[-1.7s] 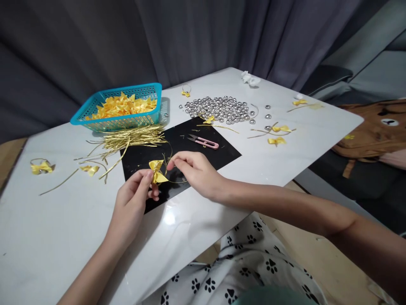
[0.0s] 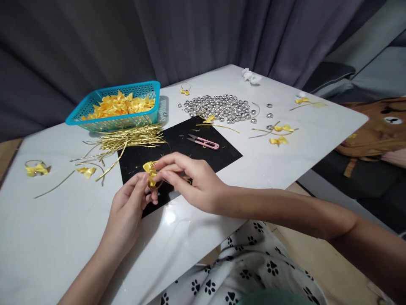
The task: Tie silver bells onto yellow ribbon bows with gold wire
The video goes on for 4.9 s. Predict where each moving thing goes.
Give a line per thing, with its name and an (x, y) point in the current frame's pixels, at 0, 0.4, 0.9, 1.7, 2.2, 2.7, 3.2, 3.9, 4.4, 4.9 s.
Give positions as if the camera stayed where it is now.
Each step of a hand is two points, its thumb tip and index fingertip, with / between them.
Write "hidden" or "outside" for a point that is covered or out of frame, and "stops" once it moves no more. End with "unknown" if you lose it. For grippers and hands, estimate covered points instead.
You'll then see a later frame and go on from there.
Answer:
left hand: (153, 172)/(155, 183) (153, 172)/(154, 183) (150, 172)/(152, 186) (150, 173)/(150, 186) (152, 173)/(153, 187) (152, 174)/(152, 188) (153, 176)/(153, 184) (153, 178)/(150, 185) stops
right hand: (165, 172)/(154, 168) (174, 166)/(161, 171) (165, 177)/(166, 182) (166, 178)/(168, 183) (165, 178)/(168, 183) (161, 179)/(166, 181) (162, 178)/(167, 180) (161, 176)/(164, 179) stops

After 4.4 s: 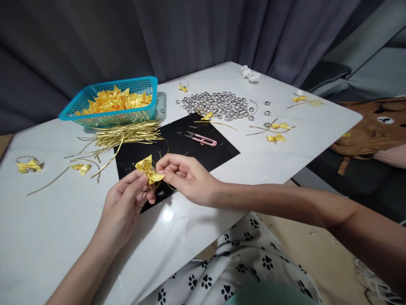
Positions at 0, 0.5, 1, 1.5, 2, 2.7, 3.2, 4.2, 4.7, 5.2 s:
left hand: (152, 176)/(150, 181) (149, 177)/(147, 181) (148, 179)/(146, 182) (148, 179)/(144, 184) (150, 180)/(146, 185) (153, 183)/(148, 185) (152, 187)/(145, 191) (143, 186)/(142, 185) (145, 182)/(142, 186) (149, 180)/(140, 186)
right hand: (158, 173)/(161, 175) (155, 173)/(161, 176) (157, 175)/(161, 178) (158, 174)/(162, 178) (160, 176)/(162, 178) (159, 182)/(163, 185) (157, 187)/(158, 189) (155, 184)/(153, 184) (156, 183)/(156, 185) (157, 181)/(157, 183)

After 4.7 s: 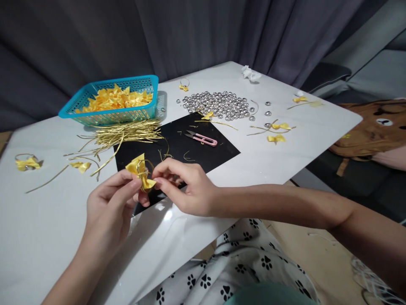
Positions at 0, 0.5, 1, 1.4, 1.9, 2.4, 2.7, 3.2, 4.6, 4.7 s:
yellow ribbon bow with silver bell and gold wire: (141, 173) (143, 170) (146, 170) (139, 165) (151, 172) (151, 179) (153, 180) (163, 183) (162, 186) (162, 186)
left hand: (145, 181)/(142, 184) (149, 178)/(140, 184) (151, 178)/(143, 186) (145, 172)/(140, 177) (152, 175)/(147, 181) (152, 181)/(147, 181) (153, 181)/(149, 182) (165, 187)/(158, 191) stops
right hand: (156, 182)/(156, 184) (157, 180)/(157, 182) (153, 179)/(156, 181) (156, 182)/(159, 182) (143, 154)/(138, 161) (135, 175)/(142, 179) (139, 171)/(144, 177) (125, 147)/(131, 157) unknown

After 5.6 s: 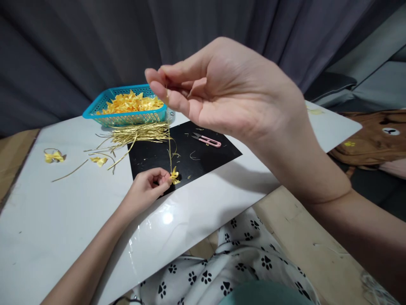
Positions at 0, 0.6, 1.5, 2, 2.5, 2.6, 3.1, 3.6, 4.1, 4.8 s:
yellow ribbon bow with silver bell and gold wire: (174, 176) (163, 172) (163, 165) (162, 168) (162, 168) (163, 172) (171, 181) (172, 178) (165, 167) (172, 174)
left hand: (175, 181)/(170, 184) (161, 174)/(161, 178) (160, 169)/(157, 163) (154, 171)/(152, 161) (152, 170)/(153, 162) (153, 172)/(155, 164) (164, 178)/(162, 178) (169, 175)/(166, 173) (165, 172)/(159, 165) (168, 171)/(162, 172)
right hand: (170, 72)/(158, 68) (170, 147)/(176, 149) (170, 164)/(172, 168) (172, 164)/(172, 165) (173, 159)/(169, 177) (170, 156)/(168, 174) (171, 149)/(164, 153) (181, 134)/(183, 142) (169, 170)/(178, 172) (164, 168)/(167, 173)

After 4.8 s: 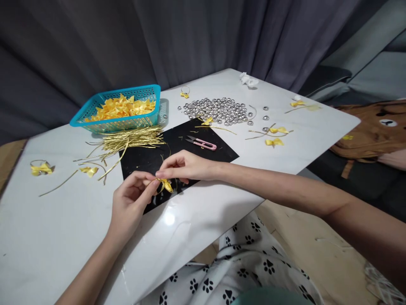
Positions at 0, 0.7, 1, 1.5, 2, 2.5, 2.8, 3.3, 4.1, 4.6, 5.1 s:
yellow ribbon bow with silver bell and gold wire: (165, 183) (164, 167) (168, 174) (171, 174) (174, 180) (158, 176) (160, 170) (162, 169) (165, 176) (161, 175) (162, 170)
left hand: (160, 180)/(154, 181) (157, 174)/(157, 181) (156, 174)/(155, 178) (154, 174)/(155, 178) (159, 179)/(157, 181) (143, 178)/(145, 180) (146, 174)/(153, 184) (153, 176)/(158, 188) (161, 178)/(164, 189) (157, 177)/(161, 183) (160, 179)/(160, 185)
right hand: (154, 179)/(159, 182) (162, 158)/(165, 165) (162, 164)/(167, 173) (163, 165)/(171, 175) (159, 171)/(174, 179) (159, 183)/(171, 183) (163, 171)/(164, 175) (166, 171)/(168, 175) (192, 110)/(181, 106) (181, 153)/(177, 160) (152, 184)/(164, 185)

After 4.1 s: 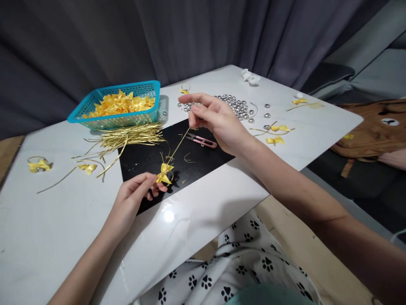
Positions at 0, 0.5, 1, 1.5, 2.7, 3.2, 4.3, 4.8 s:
yellow ribbon bow with silver bell and gold wire: (164, 174) (160, 172) (161, 168) (160, 169) (162, 170) (162, 175) (156, 179) (157, 171)
left hand: (160, 176)/(163, 186) (156, 175)/(160, 181) (159, 177)/(159, 183) (162, 181)/(161, 182) (161, 179)/(159, 167) (162, 180)/(158, 171) (140, 184)/(138, 174) (151, 172)/(154, 172)
right hand: (192, 106)/(180, 102) (180, 151)/(176, 158) (150, 182)/(163, 183) (160, 175)/(167, 177) (158, 166)/(171, 178) (162, 171)/(168, 173) (164, 177)/(151, 163) (157, 173)/(163, 171)

